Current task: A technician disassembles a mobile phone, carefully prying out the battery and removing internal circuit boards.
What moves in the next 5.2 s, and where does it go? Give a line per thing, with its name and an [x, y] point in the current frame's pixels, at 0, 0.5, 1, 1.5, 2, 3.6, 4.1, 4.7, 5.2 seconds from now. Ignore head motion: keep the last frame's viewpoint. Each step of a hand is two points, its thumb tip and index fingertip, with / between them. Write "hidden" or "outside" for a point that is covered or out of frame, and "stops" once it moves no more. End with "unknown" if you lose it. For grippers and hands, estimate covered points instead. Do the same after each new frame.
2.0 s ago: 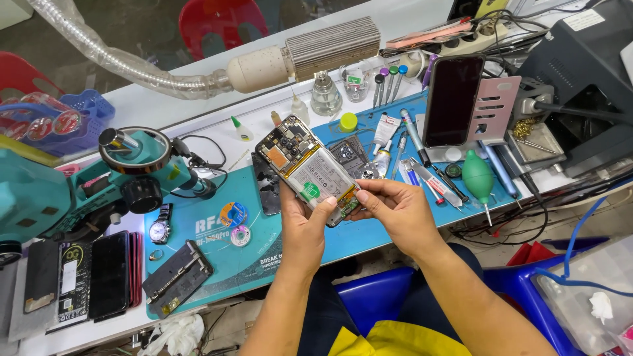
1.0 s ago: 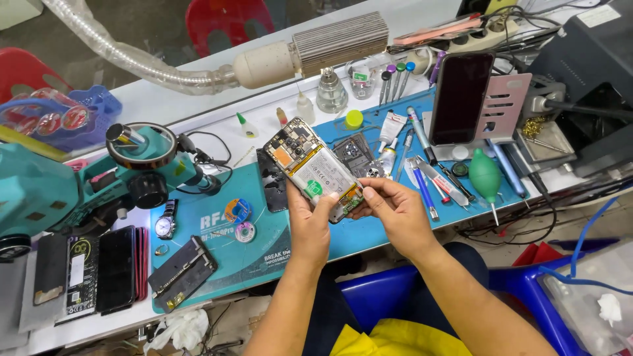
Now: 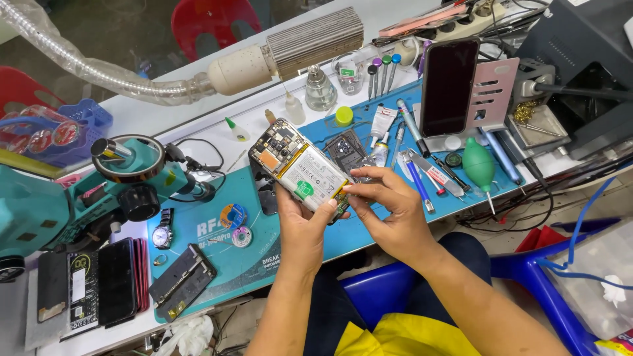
opened smartphone with exposed silver battery: [303, 171] [305, 170] [311, 169] [312, 167] [320, 169] [323, 171] [273, 182] [295, 174] [310, 186]
left hand: [334, 200]/[291, 164] [341, 199]/[300, 163] [343, 203]/[314, 164] [345, 201]/[318, 167] [343, 205]/[315, 172] [347, 206]/[319, 173] [297, 206]/[270, 173] [295, 197]/[280, 162] [302, 196]/[301, 171]
right hand: [354, 195]/[347, 181] [354, 201]/[345, 195] [354, 201]/[364, 146] [352, 201]/[360, 154] [355, 202]/[355, 165] [352, 210]/[350, 176] [400, 344]/[391, 336] outside/[341, 320] [342, 211]/[334, 212]

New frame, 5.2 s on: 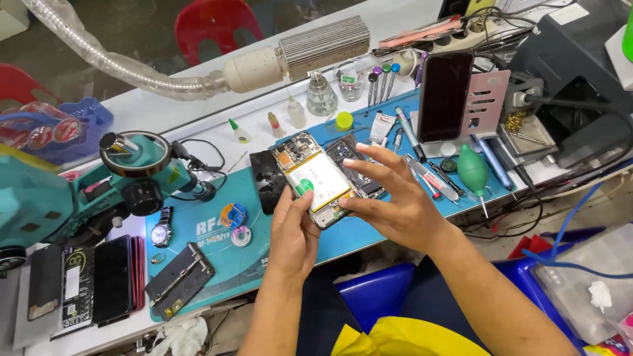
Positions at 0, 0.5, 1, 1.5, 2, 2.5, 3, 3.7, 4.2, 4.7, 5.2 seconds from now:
opened smartphone with exposed silver battery: [315, 181] [308, 176] [317, 182] [311, 183] [330, 186] [363, 231] stops
left hand: [307, 190]/[306, 167] [313, 196]/[297, 168] [325, 200]/[304, 172] [318, 200]/[296, 172] [271, 209]/[312, 189] [310, 218]/[349, 212] [341, 217]/[355, 203] [343, 220]/[355, 207] [340, 208]/[351, 219] [339, 195]/[355, 208] [339, 194]/[356, 203]
right hand: [347, 205]/[340, 205] [364, 204]/[357, 177] [357, 202]/[359, 169] [362, 208]/[352, 183] [380, 180]/[382, 152] [379, 182]/[373, 166] [376, 183]/[372, 166] [370, 186]/[366, 183] [369, 189]/[365, 186] [365, 197]/[360, 195] [366, 197]/[359, 196]

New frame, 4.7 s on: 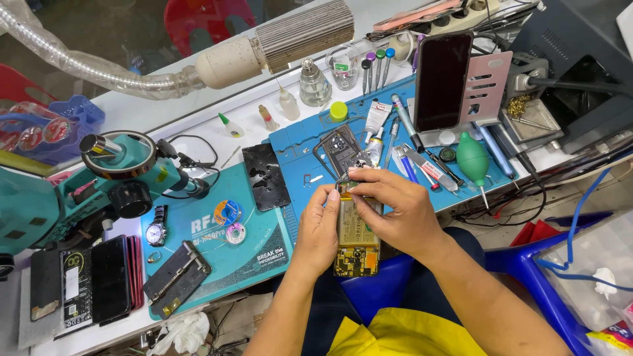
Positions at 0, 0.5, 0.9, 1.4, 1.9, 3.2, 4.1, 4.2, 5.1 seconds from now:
opened smartphone with exposed silver battery: [358, 225] [356, 224] [354, 222] [344, 222] [345, 222] [346, 218] [347, 214] [348, 213] [351, 209]
left hand: [330, 192]/[347, 203] [331, 190]/[349, 198] [333, 186]/[349, 191] [325, 190]/[338, 190] [325, 191]/[337, 191] [327, 194]/[338, 189] [330, 193]/[339, 185] [332, 193]/[340, 185] [336, 193]/[343, 187]
right hand: [355, 193]/[349, 192] [356, 193]/[349, 193] [351, 190]/[345, 189] [337, 192]/[332, 190] [336, 193]/[331, 191] [342, 189]/[335, 183] [351, 187]/[355, 146] stops

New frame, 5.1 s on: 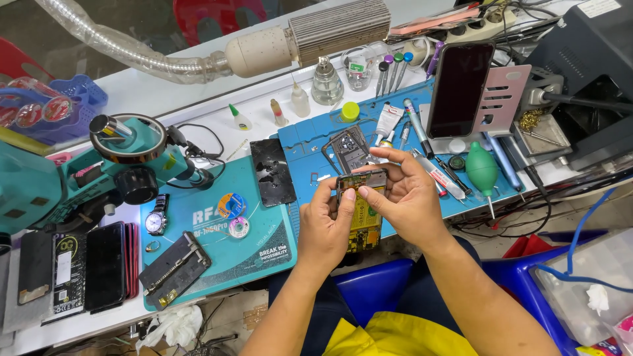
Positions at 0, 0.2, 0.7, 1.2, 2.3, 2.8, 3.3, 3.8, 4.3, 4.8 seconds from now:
left hand: [348, 193]/[355, 187] [349, 194]/[355, 188] [352, 195]/[355, 189] [352, 195]/[355, 188] [349, 193]/[353, 187] [351, 194]/[355, 187] [354, 194]/[357, 187] [354, 195]/[357, 187] [356, 195]/[360, 189] [361, 196]/[363, 188]
right hand: [362, 190]/[371, 148] [362, 188]/[371, 147] [362, 191]/[372, 148] [362, 193]/[369, 149] [362, 192]/[373, 147] [364, 191]/[377, 145] [367, 193]/[380, 146] [368, 193]/[381, 144] [368, 195]/[382, 143] [372, 194]/[386, 142]

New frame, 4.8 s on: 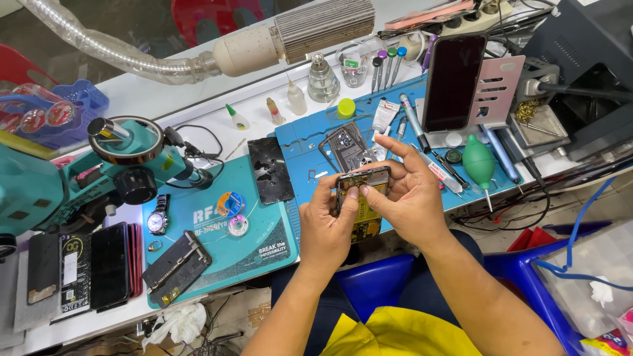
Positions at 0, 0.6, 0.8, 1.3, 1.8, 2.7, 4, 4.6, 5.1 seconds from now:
opened smartphone with exposed silver battery: [363, 203] [361, 201] [358, 199] [354, 171] [363, 158] [365, 181] [367, 198] [368, 205] [345, 169]
left hand: [353, 191]/[356, 184] [351, 191]/[354, 182] [347, 186]/[351, 182] [343, 170]/[346, 161] [357, 159]/[354, 152] [358, 182]/[355, 173] [356, 189]/[360, 180] [357, 184]/[360, 180] [262, 173]/[323, 161]
right hand: [366, 190]/[378, 138] [363, 188]/[377, 136] [359, 187]/[370, 136] [359, 169]/[356, 165] [369, 157]/[364, 149] [365, 178]/[388, 136] [369, 186]/[396, 137] [370, 183]/[388, 142] [373, 175]/[382, 152]

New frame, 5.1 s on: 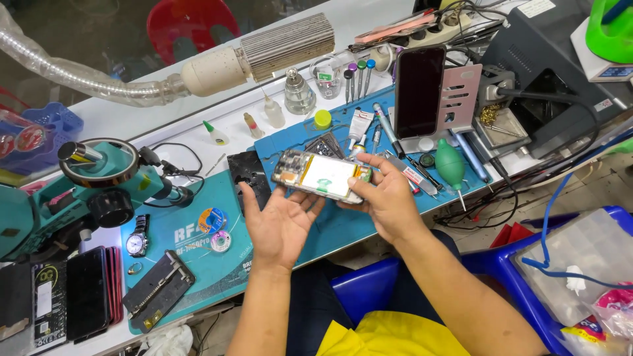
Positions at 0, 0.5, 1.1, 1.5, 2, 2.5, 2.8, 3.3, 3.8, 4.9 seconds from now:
opened smartphone with exposed silver battery: [322, 177] [294, 185] [301, 188] [299, 189] [301, 194] [255, 204] [252, 196] [252, 194] [270, 199] [289, 181]
small black phone speaker module: hidden hidden hidden hidden hidden [346, 191] [341, 192] [339, 169] [345, 176] [327, 190]
left hand: [240, 185]/[300, 170] [299, 185]/[263, 161] [306, 187]/[279, 164] [303, 186]/[280, 163] [312, 189]/[289, 171] [229, 207]/[246, 190] [235, 204]/[236, 180] [245, 207]/[243, 185] [277, 212]/[261, 187] [310, 202]/[266, 179]
right hand: [350, 181]/[358, 158] [345, 192]/[330, 187] [333, 203]/[335, 198] [333, 193]/[337, 199] [329, 209]/[332, 204] [363, 168]/[360, 169] [341, 190]/[342, 182] [340, 188]/[345, 184] [349, 190]/[357, 185] [333, 189]/[336, 187]

